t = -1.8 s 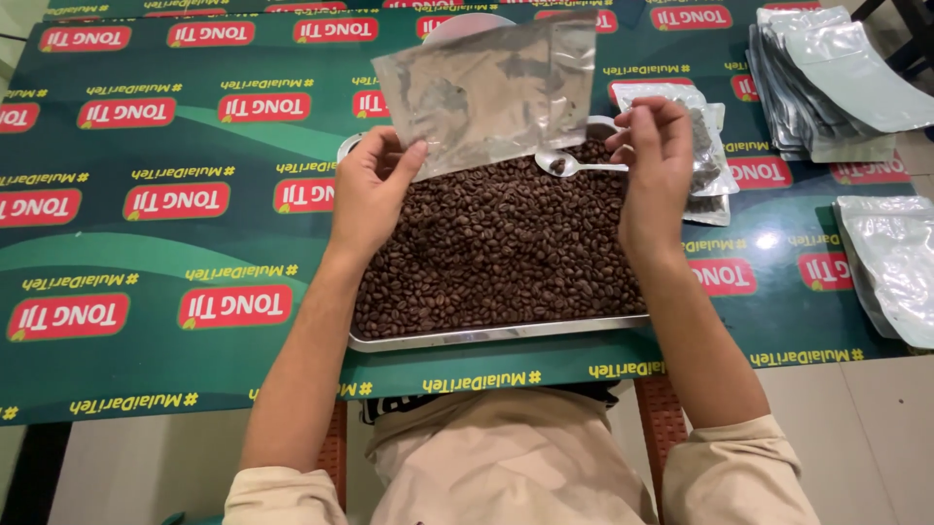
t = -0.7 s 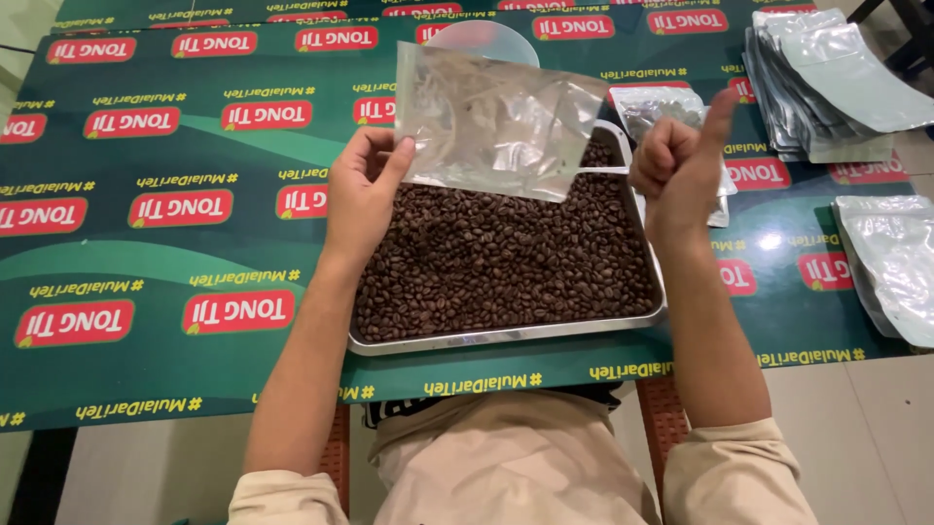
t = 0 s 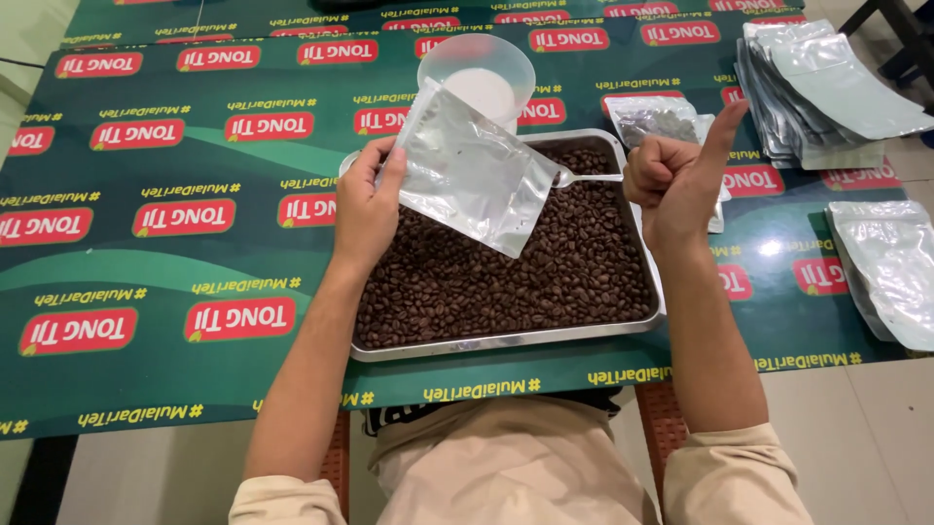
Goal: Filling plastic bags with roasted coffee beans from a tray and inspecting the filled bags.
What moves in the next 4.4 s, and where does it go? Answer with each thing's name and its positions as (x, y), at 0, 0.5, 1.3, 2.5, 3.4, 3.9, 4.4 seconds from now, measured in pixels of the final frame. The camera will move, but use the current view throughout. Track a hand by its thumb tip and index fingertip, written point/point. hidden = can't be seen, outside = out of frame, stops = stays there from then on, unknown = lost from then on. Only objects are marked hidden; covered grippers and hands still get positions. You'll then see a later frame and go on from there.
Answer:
empty clear and silver pouch: (474, 168) (471, 147) (471, 167) (477, 172) (473, 158) (429, 108) (448, 128)
left hand: (399, 150)/(414, 148) (392, 147)/(400, 135) (398, 148)/(403, 148) (404, 150)/(409, 153) (390, 148)/(400, 139) (385, 152)/(378, 134) (390, 159)/(383, 140)
right hand: (741, 115)/(675, 184) (731, 116)/(669, 186) (726, 116)/(667, 187) (717, 116)/(662, 189) (731, 128)/(656, 188) (730, 139)/(641, 185) (737, 139)/(653, 191)

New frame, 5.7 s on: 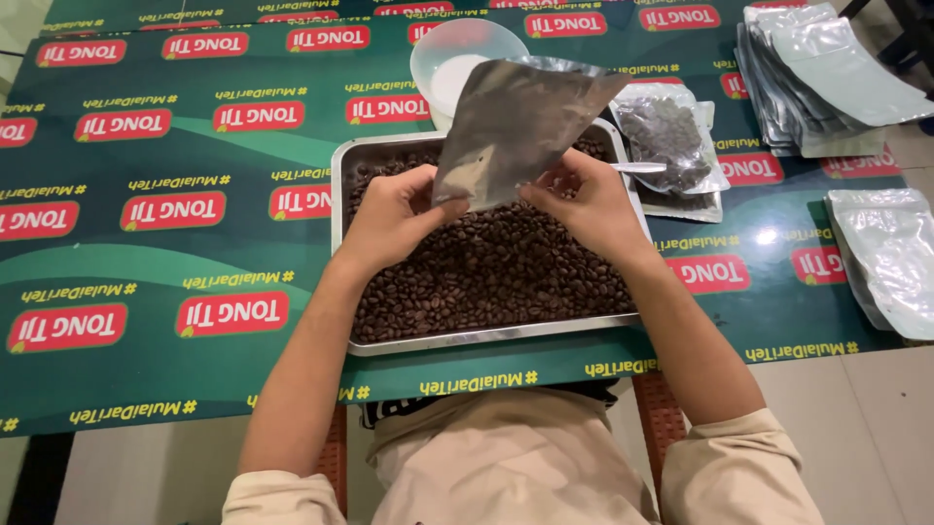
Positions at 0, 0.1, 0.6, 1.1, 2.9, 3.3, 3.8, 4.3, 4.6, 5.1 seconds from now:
empty clear and silver pouch: (518, 131) (511, 127) (486, 128) (488, 123) (868, 216) stops
clear zip pouch for coffee beans: (665, 139) (665, 139) (665, 139) (665, 139) (665, 139) (665, 139) (824, 137) (523, 107) (497, 118) (468, 188)
left hand: (469, 202)/(462, 193) (469, 203)/(461, 189) (471, 209)/(458, 179) (489, 221)/(470, 171) (769, 278)/(784, 248) (677, 221)/(689, 183) (639, 240)/(647, 201) (492, 200)/(489, 113) (456, 156)/(414, 105) (504, 203)/(475, 222)
right hand: (522, 193)/(526, 174) (522, 196)/(526, 180) (504, 210)/(511, 183) (501, 220)/(517, 177) (831, 206)/(828, 201) (709, 180)/(726, 170) (796, 247)/(788, 207) (590, 195)/(576, 132) (533, 160)/(521, 128) (507, 216)/(477, 216)

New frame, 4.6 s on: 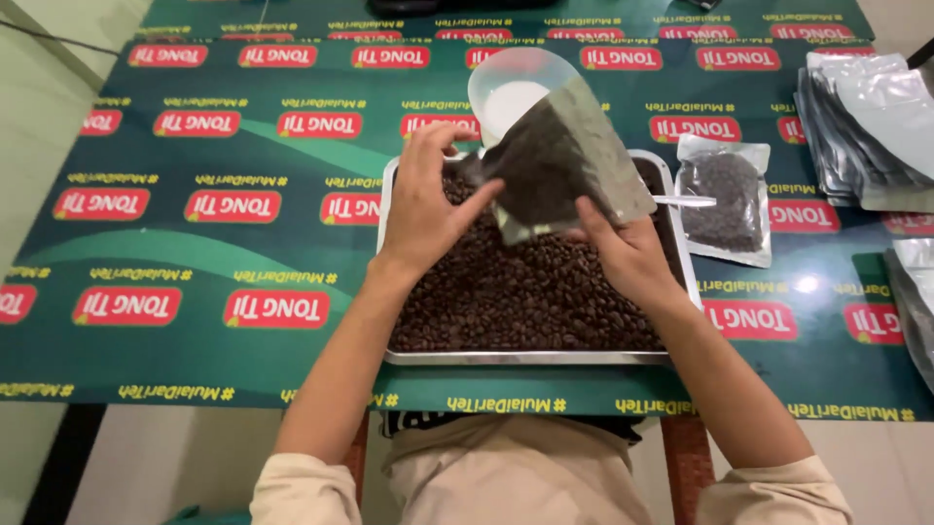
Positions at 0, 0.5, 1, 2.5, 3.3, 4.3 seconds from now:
clear zip pouch for coffee beans: (562, 163) (521, 221) (520, 218) (520, 214) (520, 202) (520, 197)
left hand: (509, 188)/(475, 136) (554, 240)/(523, 253) (560, 245)/(532, 257) (536, 244)/(519, 256) (524, 243)/(506, 267) (544, 249)/(582, 226)
right hand: (584, 197)/(574, 165) (554, 250)/(523, 246) (544, 274)/(530, 227) (554, 244)/(565, 268) (560, 255)/(574, 275) (558, 245)/(557, 243)

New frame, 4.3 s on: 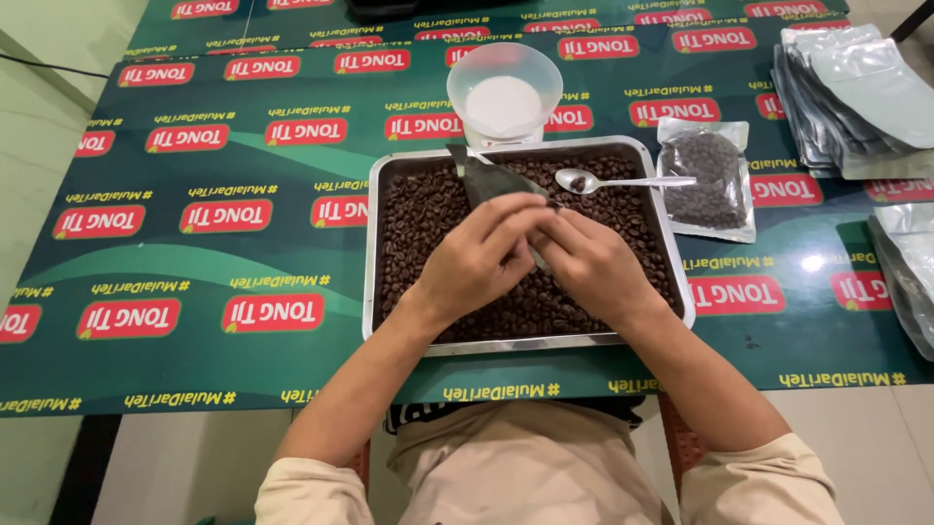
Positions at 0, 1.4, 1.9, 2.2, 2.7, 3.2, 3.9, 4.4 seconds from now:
clear zip pouch for coffee beans: (499, 187) (505, 159) (473, 146) (461, 141) (463, 145) (447, 133) (430, 132) (430, 133)
left hand: (522, 234)/(555, 207) (503, 179)/(500, 194) (454, 160)/(463, 155) (453, 164)/(448, 153) (455, 162)/(447, 156) (438, 159)/(429, 152) (427, 149)/(415, 149) (428, 150)/(414, 148)
right hand: (539, 230)/(537, 229) (541, 216)/(556, 174) (560, 206)/(552, 184) (559, 196)/(549, 175) (557, 201)/(548, 171) (536, 218)/(539, 165) (523, 235)/(512, 203) (527, 231)/(521, 215)

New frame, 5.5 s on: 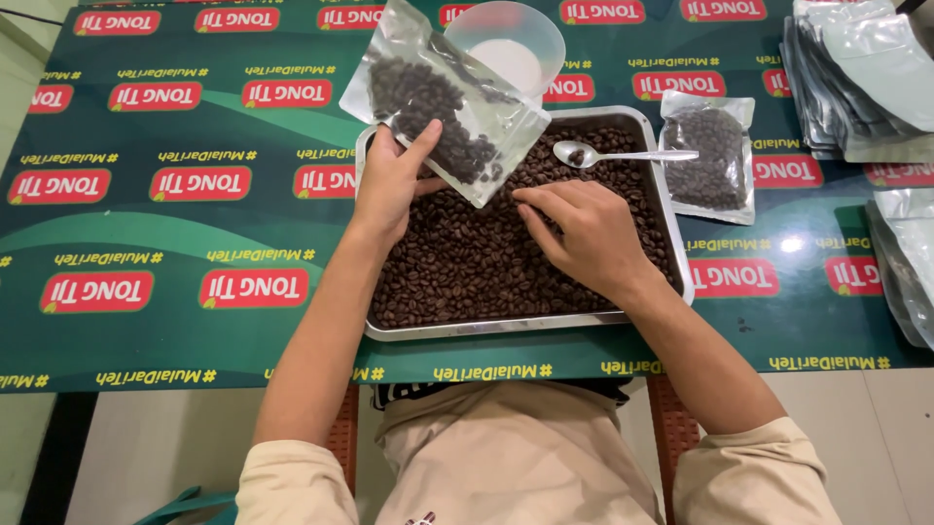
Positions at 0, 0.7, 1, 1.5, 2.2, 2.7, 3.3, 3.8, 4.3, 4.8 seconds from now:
clear zip pouch for coffee beans: (442, 105) (457, 105) (456, 102) (459, 114) (451, 113) (468, 115) (488, 102) stops
left hand: (435, 126)/(422, 117) (449, 133)/(435, 112) (451, 130)/(431, 106) (445, 134)/(431, 131) (445, 121)/(403, 94) (440, 144)/(418, 113) (451, 130)/(433, 81) stops
right hand: (523, 206)/(519, 194) (556, 172)/(549, 143) (551, 177)/(549, 143) (542, 186)/(543, 142) (529, 196)/(528, 149) (547, 186)/(527, 158) (540, 191)/(526, 163) (529, 205)/(516, 182) stops

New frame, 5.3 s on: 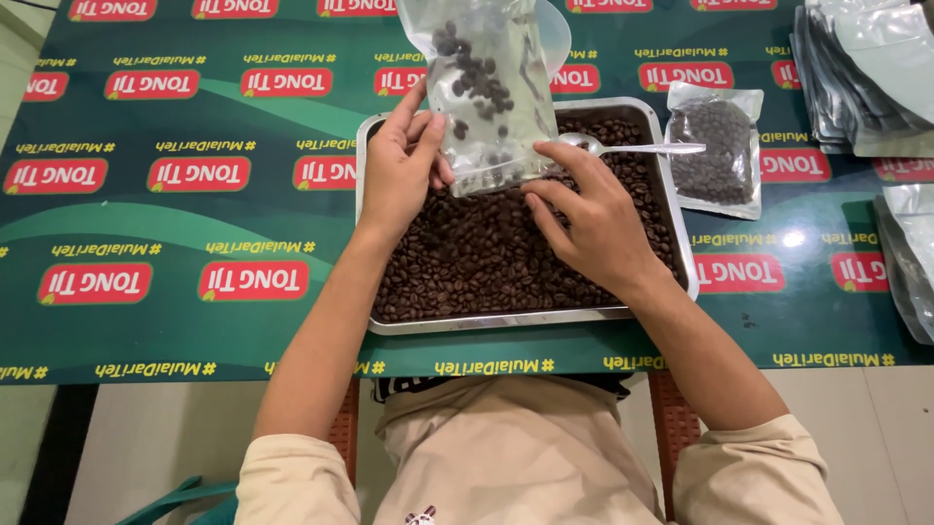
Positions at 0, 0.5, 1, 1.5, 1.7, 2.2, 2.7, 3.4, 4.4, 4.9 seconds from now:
clear zip pouch for coffee beans: (486, 88) (523, 94) (519, 117) (566, 124) (570, 87) (503, 134) (499, 135) (517, 147) (505, 167) (527, 213)
left hand: (441, 117)/(425, 73) (446, 123)/(460, 102) (444, 126)/(469, 125) (507, 174)/(500, 138) (503, 172)/(498, 159) (501, 162)/(493, 154) (441, 114)/(448, 116) (458, 120)/(452, 127) (464, 120)/(471, 123) (482, 157)/(481, 163)
right hand: (530, 196)/(526, 185) (546, 182)/(541, 168) (568, 170)/(581, 178) (601, 155)/(620, 143) (566, 164)/(589, 139) (550, 185)/(552, 177) (569, 161)/(584, 141) (583, 151)/(589, 134) (530, 199)/(533, 204) (574, 154)/(564, 151)

